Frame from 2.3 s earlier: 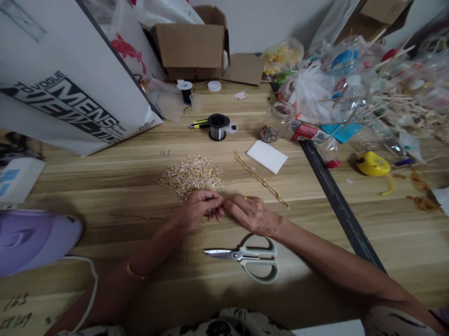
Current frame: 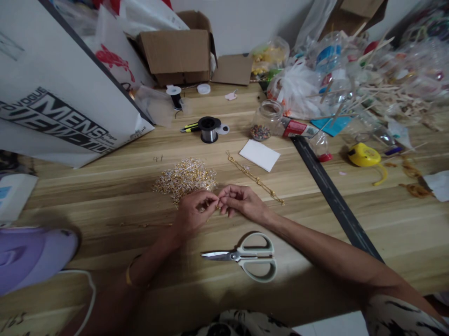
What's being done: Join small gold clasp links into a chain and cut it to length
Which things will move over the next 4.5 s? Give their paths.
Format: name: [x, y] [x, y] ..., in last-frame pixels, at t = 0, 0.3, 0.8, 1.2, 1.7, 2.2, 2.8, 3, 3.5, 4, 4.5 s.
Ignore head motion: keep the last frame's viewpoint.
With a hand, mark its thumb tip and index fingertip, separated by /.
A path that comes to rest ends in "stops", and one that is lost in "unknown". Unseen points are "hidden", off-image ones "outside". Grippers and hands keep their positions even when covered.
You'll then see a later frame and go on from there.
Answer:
gold clasp-link chain: [210, 214] [210, 214] [208, 216] [206, 218] stops
left hand: [218, 202]/[220, 204] [217, 201]/[219, 204] [216, 201]/[218, 204] [216, 199]/[215, 201] [212, 191]/[209, 195] [217, 195]/[214, 199] [220, 204]/[216, 204] [220, 204]/[217, 205] [219, 207]/[219, 199] [219, 203]/[217, 200] [218, 203]/[217, 201]

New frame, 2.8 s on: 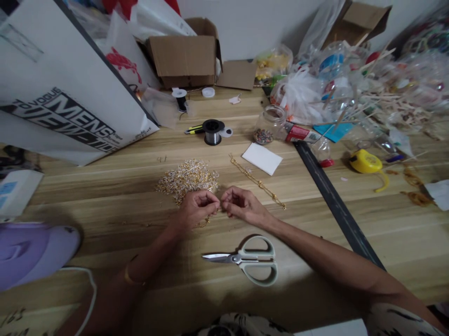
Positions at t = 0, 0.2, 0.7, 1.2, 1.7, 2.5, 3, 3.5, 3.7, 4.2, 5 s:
left hand: [223, 205]/[219, 206] [223, 206]/[220, 206] [222, 208]/[222, 200] [221, 204]/[220, 202] [221, 204]/[219, 202] [219, 200]/[215, 208] [218, 198]/[218, 204] [219, 198]/[218, 205] [216, 194]/[219, 199] [222, 202]/[219, 197] [219, 203]/[218, 207]
right hand: [221, 205]/[224, 204] [220, 206]/[224, 207] [223, 200]/[227, 204] [224, 200]/[227, 203] [223, 201]/[227, 204] [222, 200]/[225, 204] [222, 203]/[224, 207] [223, 206]/[225, 209] [222, 202]/[224, 206] [227, 196]/[227, 202] [227, 197]/[229, 201]

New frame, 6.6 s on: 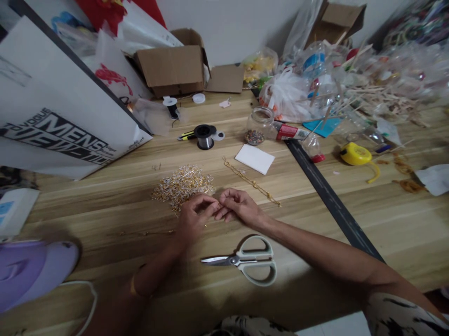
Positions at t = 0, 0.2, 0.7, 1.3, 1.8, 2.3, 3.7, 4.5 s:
gold clasp-link chain: [205, 227] [204, 225] [203, 225] [203, 224] [203, 225] [202, 225] [201, 226] [162, 235]
left hand: [217, 204]/[218, 206] [215, 203]/[216, 204] [216, 205]/[215, 203] [215, 205]/[217, 202] [214, 201]/[214, 204] [213, 200]/[211, 207] [216, 209]/[215, 208] [218, 220]/[220, 223]
right hand: [219, 199]/[222, 202] [217, 200]/[220, 204] [217, 202]/[222, 206] [218, 201]/[222, 206] [216, 201]/[222, 206] [217, 207]/[219, 211] [218, 205]/[221, 208] [214, 217]/[219, 212]

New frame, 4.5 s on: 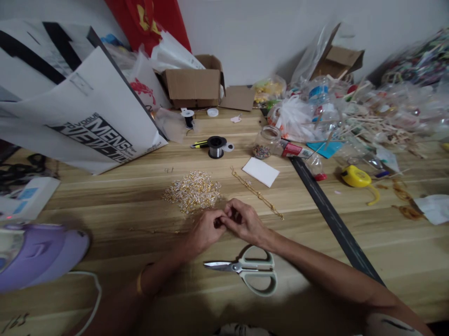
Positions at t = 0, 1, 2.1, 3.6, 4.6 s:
white-handled scissors: [240, 268] [240, 268] [240, 268] [242, 269] [243, 217]
gold clasp-link chain: [173, 232] [211, 229] stops
left hand: [225, 225]/[226, 228] [229, 221]/[227, 217] [225, 213]/[224, 211] [216, 205]/[214, 206] [214, 201]/[213, 202]
right hand: [222, 220]/[226, 217] [230, 206]/[232, 208] [233, 201]/[234, 203] [262, 274]/[239, 256] [252, 238]/[238, 217]

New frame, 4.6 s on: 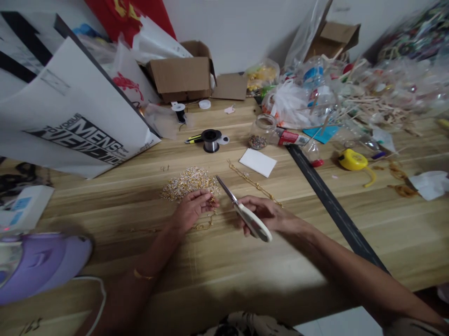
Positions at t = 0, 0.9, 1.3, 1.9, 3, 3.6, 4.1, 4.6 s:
white-handled scissors: [242, 209] [235, 223] [235, 225] [236, 219] [238, 217] [238, 218] [253, 209] [244, 223]
right hand: [252, 230]/[237, 210] [246, 232]/[230, 226] [246, 227]/[230, 228] [245, 216]/[231, 226] [243, 213]/[231, 223] [242, 213]/[232, 222] [251, 219]/[250, 212] [253, 233]/[246, 221]

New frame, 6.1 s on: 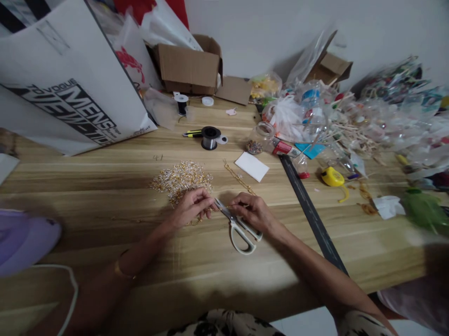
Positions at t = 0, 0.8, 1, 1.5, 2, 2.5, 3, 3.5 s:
gold clasp-link chain: [199, 220] [200, 221] [200, 222] [199, 222] [200, 219] [216, 212] [224, 215] [220, 219]
left hand: [217, 200]/[212, 205] [220, 204]/[213, 208] [222, 210]/[215, 212] [221, 208]/[213, 211] [219, 201]/[214, 203] [223, 202]/[221, 209] [228, 220]/[225, 212] [227, 217]/[225, 216]
right hand: [234, 208]/[230, 209] [236, 207]/[235, 208] [234, 208]/[233, 209] [230, 207]/[231, 211] [229, 220]/[230, 223] [232, 215]/[233, 218] [234, 210]/[234, 214] [235, 208]/[234, 210]

